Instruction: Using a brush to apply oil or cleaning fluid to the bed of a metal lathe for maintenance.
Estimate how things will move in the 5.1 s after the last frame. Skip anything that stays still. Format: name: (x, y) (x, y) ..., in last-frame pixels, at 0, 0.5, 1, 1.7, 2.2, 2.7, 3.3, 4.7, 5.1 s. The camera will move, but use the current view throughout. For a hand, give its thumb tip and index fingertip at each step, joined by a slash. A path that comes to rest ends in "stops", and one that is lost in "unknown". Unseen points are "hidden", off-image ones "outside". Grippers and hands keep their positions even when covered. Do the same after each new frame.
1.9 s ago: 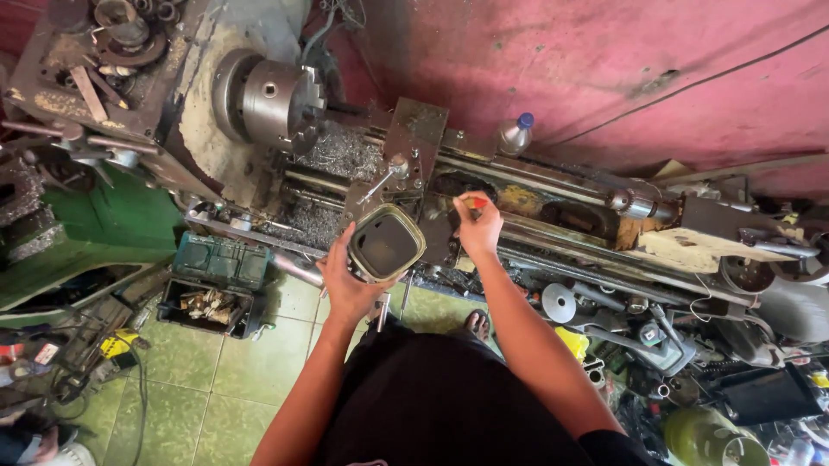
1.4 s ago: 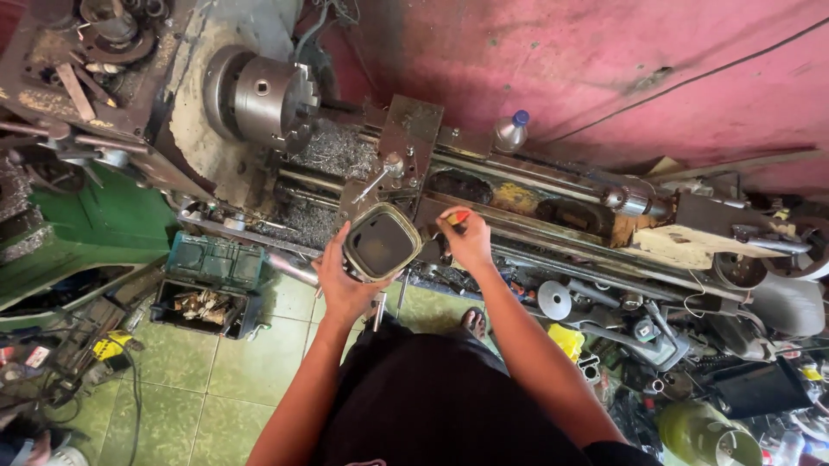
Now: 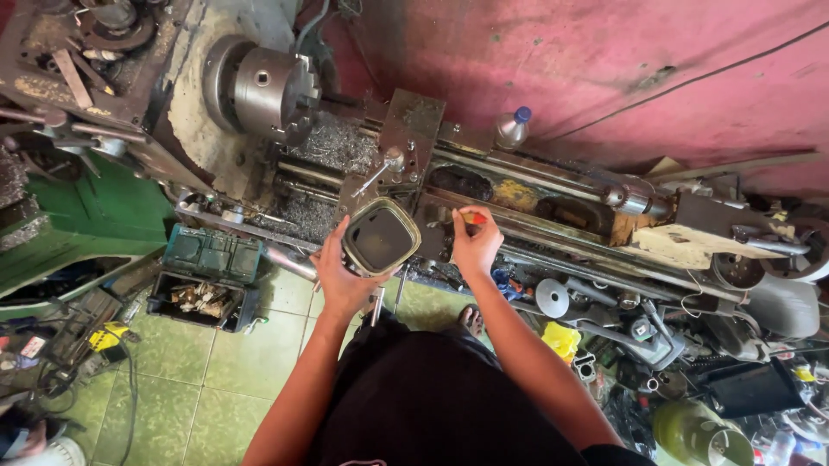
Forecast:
paintbrush with red-tipped handle: (465, 217) (454, 232) (447, 241) (459, 238) (464, 243) (455, 234) (455, 220) (466, 203) (486, 214)
right hand: (455, 213)/(459, 214) (441, 234)/(445, 230) (432, 239)/(435, 239) (451, 237)/(453, 237) (454, 241)/(457, 241) (444, 233)/(446, 233) (444, 216)/(448, 217) (452, 201)/(456, 201) (487, 212)/(485, 216)

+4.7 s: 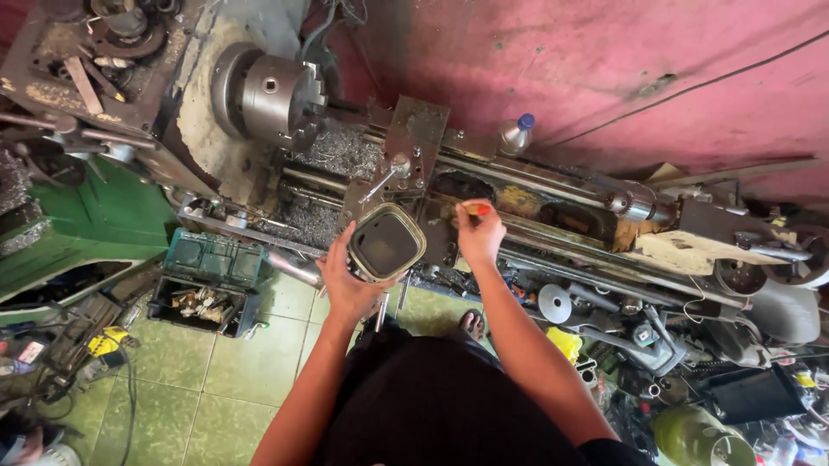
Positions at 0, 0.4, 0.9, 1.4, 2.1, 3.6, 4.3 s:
paintbrush with red-tipped handle: (471, 210) (492, 220) (496, 234) (492, 228) (506, 216) (506, 249) (505, 238)
right hand: (457, 208)/(461, 207) (492, 219)/(491, 222) (486, 232)/(488, 233) (486, 225)/(490, 231) (504, 209)/(503, 214) (498, 242)/(503, 245) (502, 232)/(507, 234)

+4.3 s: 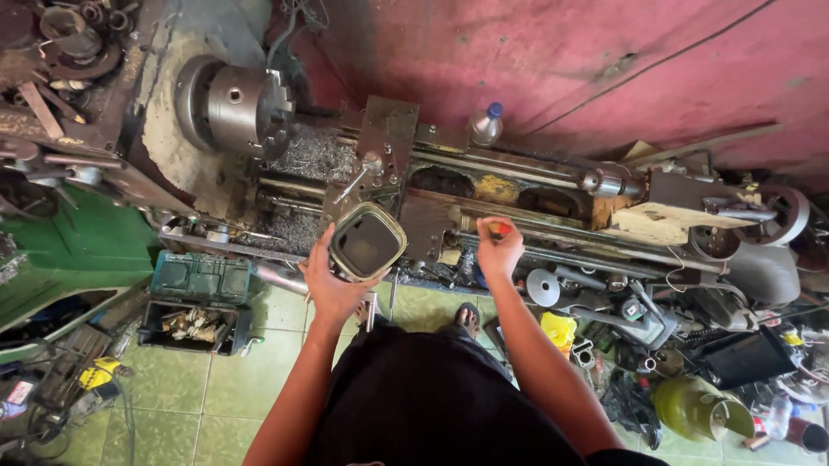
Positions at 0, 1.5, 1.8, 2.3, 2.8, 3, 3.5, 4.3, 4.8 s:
square container of dark oil: (367, 242) (369, 244) (368, 244) (393, 239) (427, 245) (428, 245) (416, 243) (375, 243) (381, 246)
paintbrush with red-tipped handle: (483, 227) (484, 236) (499, 233) (509, 231) (459, 240) (467, 241) (493, 233) (511, 232) (490, 229)
left hand: (387, 276)/(333, 225) (388, 277)/(333, 226) (388, 275)/(333, 226) (407, 275)/(357, 222) (442, 289)/(396, 221) (442, 288)/(396, 220) (430, 278)/(384, 220) (399, 276)/(335, 229) (410, 280)/(346, 230)
right hand: (480, 222)/(484, 223) (479, 232)/(482, 236) (486, 223)/(489, 228) (512, 231)/(524, 234) (451, 244)/(456, 246) (463, 244)/(472, 248) (510, 230)/(513, 238) (507, 219)/(510, 225) (488, 224)/(493, 231)

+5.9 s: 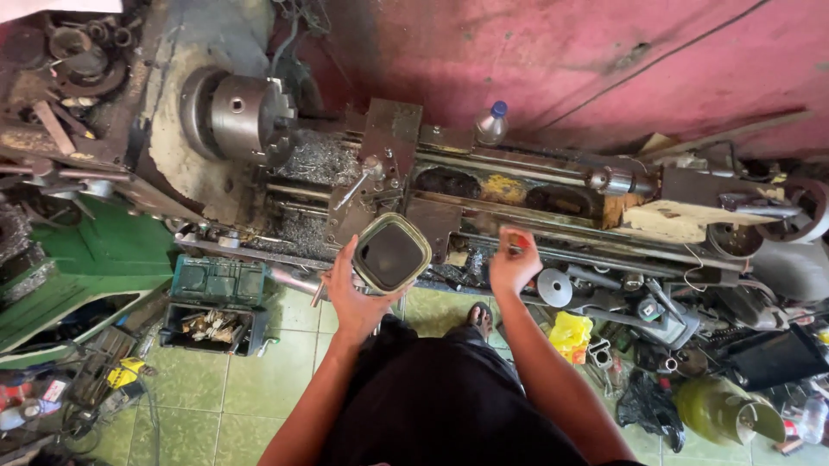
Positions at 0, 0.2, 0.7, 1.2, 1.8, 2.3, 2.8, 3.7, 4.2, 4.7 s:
square container of dark oil: (391, 254) (392, 256) (395, 257) (410, 263) (443, 255) (445, 255) (442, 257) (433, 259) (429, 259) (404, 261)
paintbrush with red-tipped handle: (508, 236) (522, 232) (476, 246) (527, 238) (470, 270) (478, 267) (482, 262) (487, 265) (508, 232) (463, 196)
left hand: (412, 287)/(356, 237) (415, 291)/(359, 238) (418, 293)/(363, 240) (424, 304)/(381, 243) (444, 285)/(418, 237) (455, 301)/(423, 235) (438, 303)/(418, 234) (435, 302)/(408, 234) (441, 300)/(402, 236) (412, 300)/(372, 240)
right hand: (504, 226)/(505, 231) (526, 227)/(523, 233) (470, 246)/(470, 240) (517, 232)/(520, 229) (474, 274)/(463, 278) (475, 266)/(478, 268) (487, 256)/(493, 258) (504, 261)/(507, 268) (519, 229)/(528, 242) (461, 186)/(470, 192)

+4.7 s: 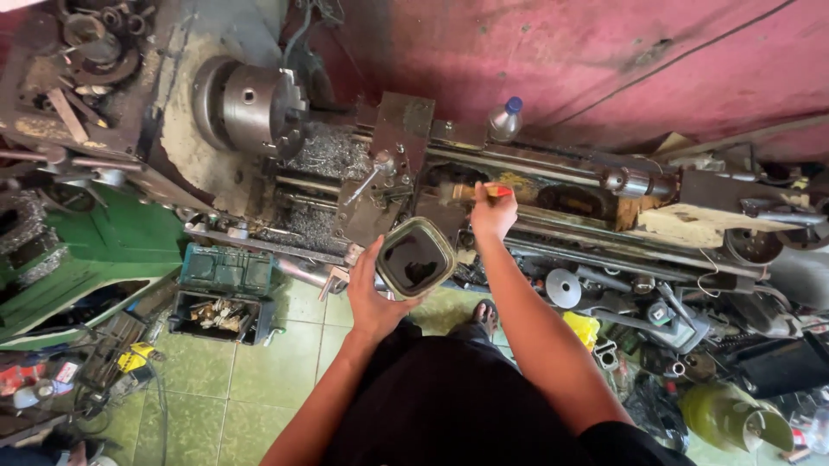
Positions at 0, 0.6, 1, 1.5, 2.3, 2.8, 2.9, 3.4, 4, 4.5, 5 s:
square container of dark oil: (414, 258) (398, 255) (406, 256) (401, 258) (403, 255) (394, 248) (390, 246) (395, 247) (399, 247) (404, 249) (417, 245)
paintbrush with red-tipped handle: (475, 193) (519, 212) (476, 203) (472, 200) (467, 200) (514, 224) (515, 222) (490, 227) (509, 233) (510, 244) (526, 232)
left hand: (421, 298)/(383, 236) (413, 289)/(363, 236) (418, 291)/(370, 236) (415, 294)/(367, 239) (416, 290)/(369, 237) (412, 283)/(357, 232) (411, 281)/(354, 230) (416, 283)/(359, 231) (419, 283)/(362, 231) (421, 284)/(370, 231) (429, 283)/(383, 226)
right hand: (474, 183)/(482, 189) (525, 206)/(529, 211) (466, 195)/(471, 198) (481, 193)/(488, 197) (476, 198)/(478, 200) (513, 218)/(514, 220) (519, 218)/(521, 218) (494, 222)/(499, 222) (507, 225)/(512, 224) (504, 237)/(508, 238) (523, 227)/(526, 229)

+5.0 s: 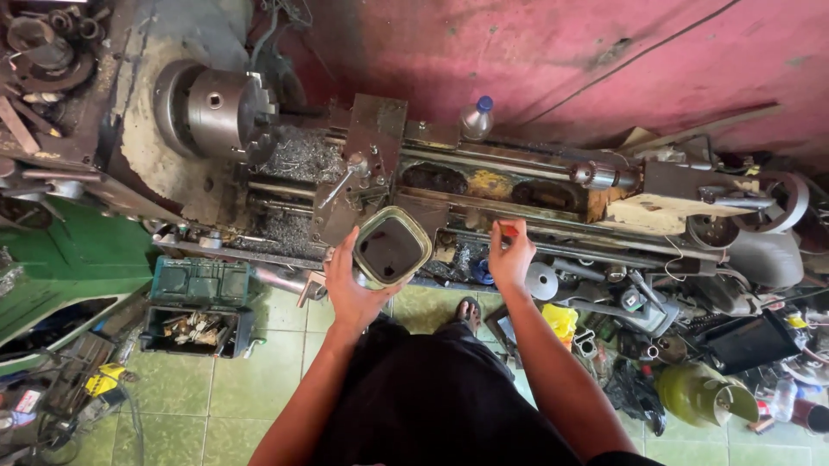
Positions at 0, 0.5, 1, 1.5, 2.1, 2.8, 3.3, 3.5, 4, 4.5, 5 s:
square container of dark oil: (392, 246) (402, 249) (411, 256) (424, 253) (419, 253) (415, 250) (416, 255) (411, 258) (411, 256) (426, 255) (426, 249)
paintbrush with red-tipped handle: (500, 228) (498, 228) (556, 240) (488, 231) (502, 227) (484, 248) (553, 239) (499, 239) (557, 237) (453, 257) (467, 258)
left hand: (406, 282)/(358, 228) (420, 282)/(372, 228) (424, 293)/(380, 235) (433, 291)/(394, 231) (430, 289)/(394, 230) (424, 288)/(389, 228) (426, 291)/(388, 234) (422, 292)/(381, 235) (424, 292)/(382, 235) (435, 290)/(403, 232) (436, 291)/(398, 230)
right hand: (497, 223)/(500, 224) (491, 223)/(493, 223) (557, 237)/(557, 241) (476, 225)/(478, 227) (499, 230)/(496, 229) (488, 248)/(477, 246) (547, 246)/(543, 246) (492, 241)/(490, 239) (562, 238)/(559, 238) (455, 266)/(442, 265) (479, 254)/(470, 254)

